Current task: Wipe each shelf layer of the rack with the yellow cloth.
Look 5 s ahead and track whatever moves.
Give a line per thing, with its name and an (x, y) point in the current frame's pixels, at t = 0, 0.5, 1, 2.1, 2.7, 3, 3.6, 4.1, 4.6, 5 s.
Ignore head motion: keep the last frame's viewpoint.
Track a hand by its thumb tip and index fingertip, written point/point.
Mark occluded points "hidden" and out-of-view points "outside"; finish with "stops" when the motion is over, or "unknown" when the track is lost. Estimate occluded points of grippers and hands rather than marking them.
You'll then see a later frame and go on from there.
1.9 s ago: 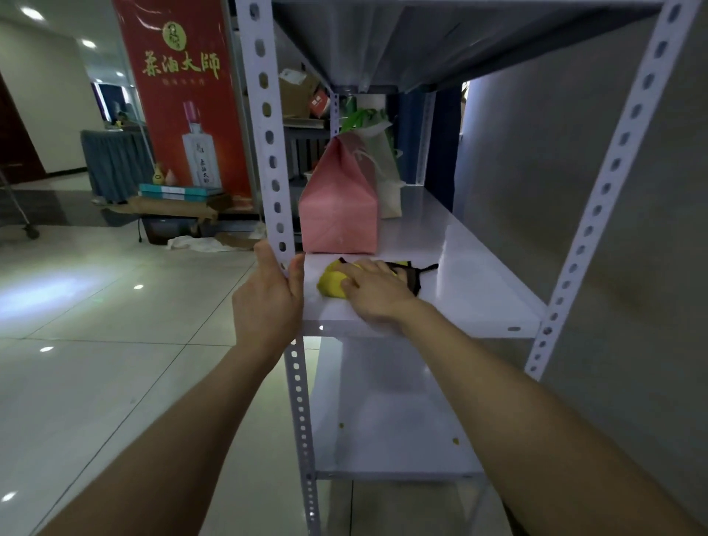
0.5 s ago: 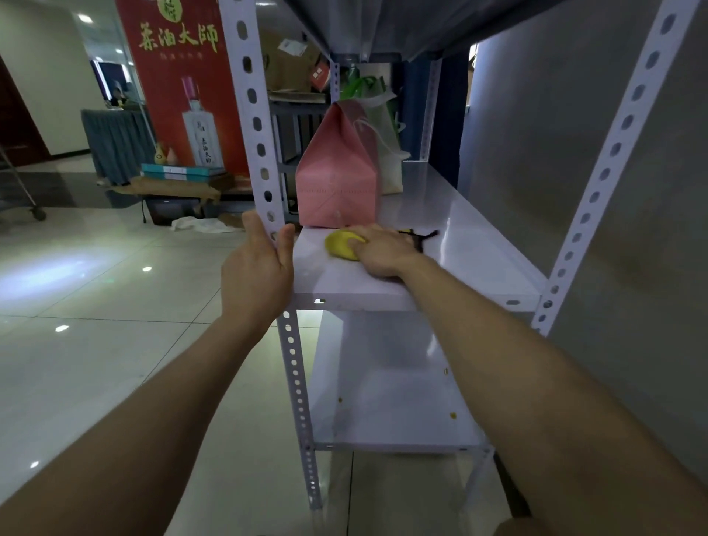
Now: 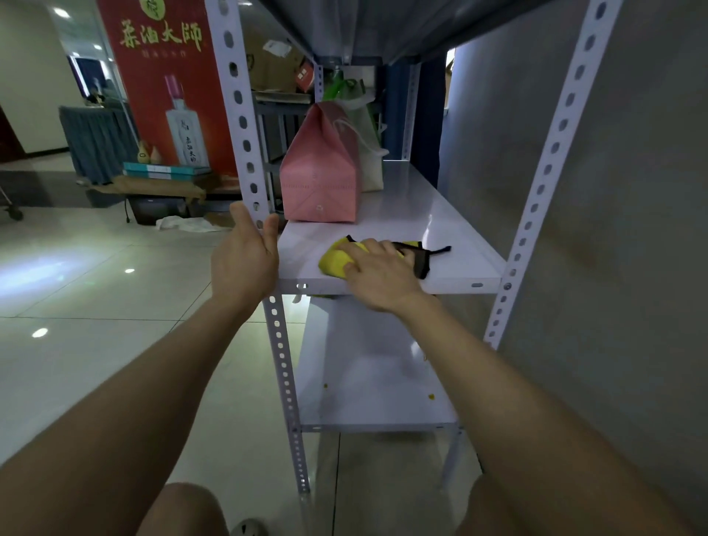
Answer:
yellow cloth with black trim: (365, 255) (392, 304) (342, 417) (340, 402) (328, 364) (343, 392) (325, 377) (426, 356) (346, 393) (418, 360)
left hand: (271, 214)/(249, 220) (266, 319)/(250, 310) (288, 331)/(278, 325) (286, 331)/(276, 322) stops
right hand: (355, 265)/(345, 246) (399, 310)/(398, 280) (348, 425)/(342, 401) (330, 424)/(317, 407) (312, 380)/(304, 362) (335, 409)/(324, 390) (319, 409)/(299, 382) (416, 366)/(417, 345) (341, 413)/(329, 393) (404, 368)/(408, 346)

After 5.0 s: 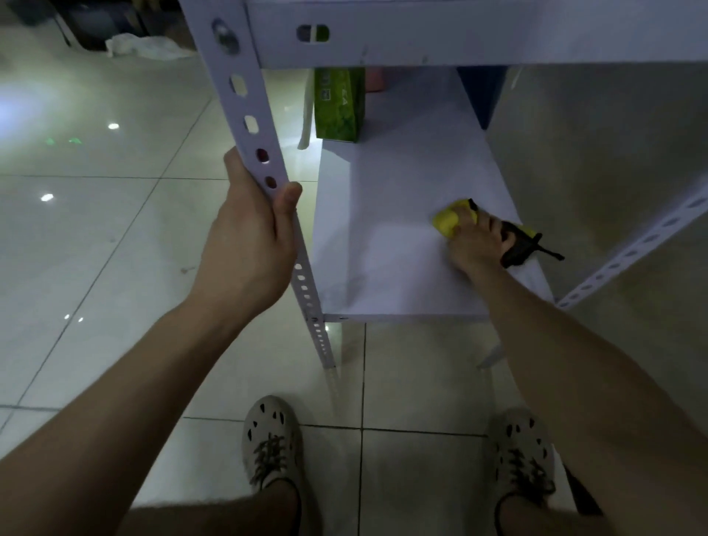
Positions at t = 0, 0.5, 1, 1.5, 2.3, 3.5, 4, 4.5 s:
yellow cloth with black trim: (478, 229) (361, 266) (357, 272) (496, 266) (491, 265) (402, 275) (423, 292) (431, 296)
left hand: (289, 178)/(262, 161) (289, 175)/(259, 160) (287, 176)/(262, 159) (291, 173)/(261, 157) (292, 174)/(263, 158) (291, 179)/(268, 164) (294, 184)/(266, 211) (424, 329)/(401, 300)
right hand: (458, 239)/(464, 210) (361, 291)/(337, 273) (348, 300)/(332, 274) (489, 295)/(510, 264) (500, 297)/(511, 261) (398, 306)/(389, 273) (469, 304)/(474, 286) (472, 318)/(472, 315)

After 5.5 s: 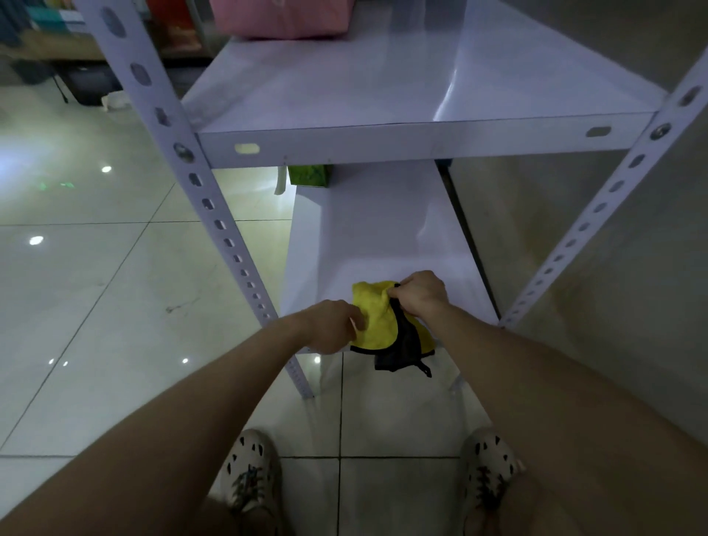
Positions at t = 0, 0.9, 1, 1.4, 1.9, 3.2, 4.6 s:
yellow cloth with black trim: (387, 325) (433, 360) (455, 381) (417, 468) (376, 487) (326, 375) (303, 371)
left hand: (343, 333)/(358, 325) (302, 343)/(312, 325) (306, 374)/(306, 337) (296, 454)/(314, 422) (290, 489)/(292, 442) (134, 343)/(146, 321) (76, 317)/(95, 330)
right hand: (390, 294)/(400, 294) (468, 270)/(465, 266) (480, 268)/(475, 262) (449, 342)/(440, 333) (407, 329)/(399, 313) (499, 331)/(495, 317) (492, 312)/(488, 327)

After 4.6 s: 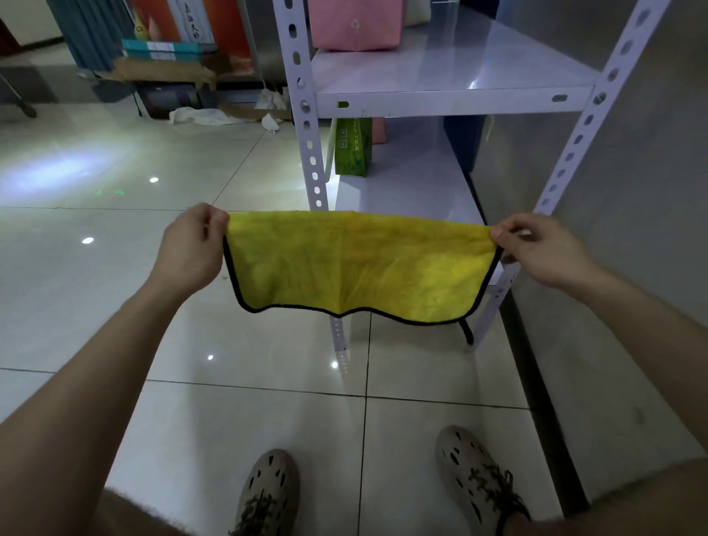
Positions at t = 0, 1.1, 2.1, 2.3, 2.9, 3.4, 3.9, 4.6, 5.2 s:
yellow cloth with black trim: (358, 265) (368, 316) (365, 296) (363, 244) (395, 278) (365, 299) (404, 266) (379, 274) (394, 286)
left hand: (219, 215)/(224, 230) (357, 264)/(354, 274) (283, 243)/(293, 243) (221, 216)/(239, 210) (364, 232)/(377, 229) (370, 236)/(379, 225) (359, 305)/(363, 270) (334, 260)/(343, 250) (334, 273)/(366, 279)
right hand: (493, 231)/(490, 241) (375, 272)/(384, 274) (457, 255)/(453, 258) (509, 227)/(503, 226) (405, 220)/(390, 214) (377, 246)/(380, 246) (425, 204)/(425, 205) (425, 265)/(426, 233) (428, 251)/(426, 234)

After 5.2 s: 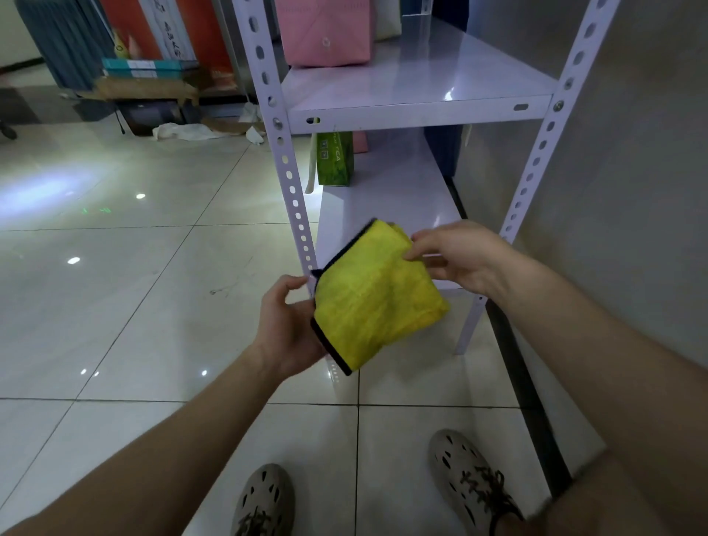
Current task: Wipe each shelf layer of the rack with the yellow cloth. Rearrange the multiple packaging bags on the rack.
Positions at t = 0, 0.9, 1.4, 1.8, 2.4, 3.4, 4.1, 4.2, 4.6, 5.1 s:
yellow cloth with black trim: (374, 294) (358, 273) (383, 299) (406, 247) (399, 277) (394, 285) stops
left hand: (314, 285)/(348, 288) (290, 269)/(301, 255) (353, 309)/(360, 307) (389, 259)/(391, 258) (379, 319)/(375, 309) (213, 364)/(217, 343) outside outside outside outside
right hand: (405, 258)/(404, 241) (414, 249)/(401, 244) (404, 266)/(414, 239) (433, 263)/(443, 252) (406, 303)/(414, 281) (274, 352)/(279, 326) outside outside outside outside

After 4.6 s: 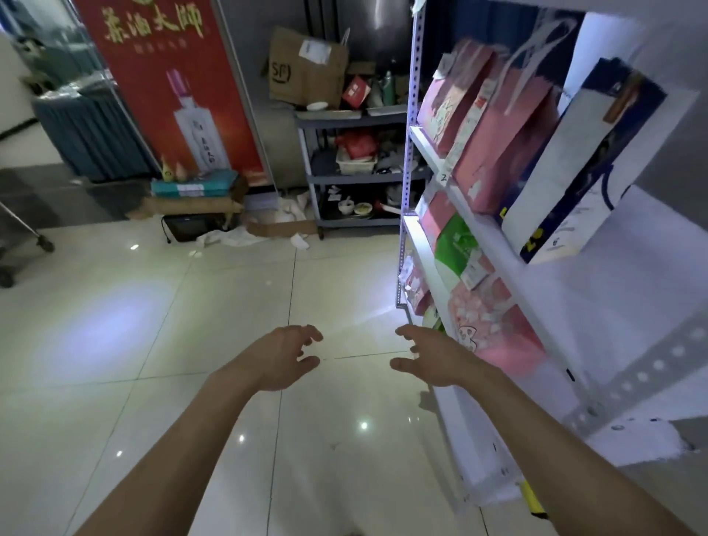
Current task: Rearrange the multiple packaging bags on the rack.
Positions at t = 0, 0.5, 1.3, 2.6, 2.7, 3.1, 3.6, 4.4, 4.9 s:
green and white bag labeled 14: hidden outside outside outside outside outside outside (418, 190) (603, 254)
left hand: (318, 357)/(320, 336) (348, 221)/(356, 212) (431, 121)/(449, 113) outside outside outside outside (374, 205)/(363, 190) (511, 250)/(509, 235)
right hand: (389, 362)/(397, 328) (396, 245)/(417, 228) (438, 147)/(469, 134) outside outside outside outside (370, 275)/(391, 264) (527, 339)/(553, 324)

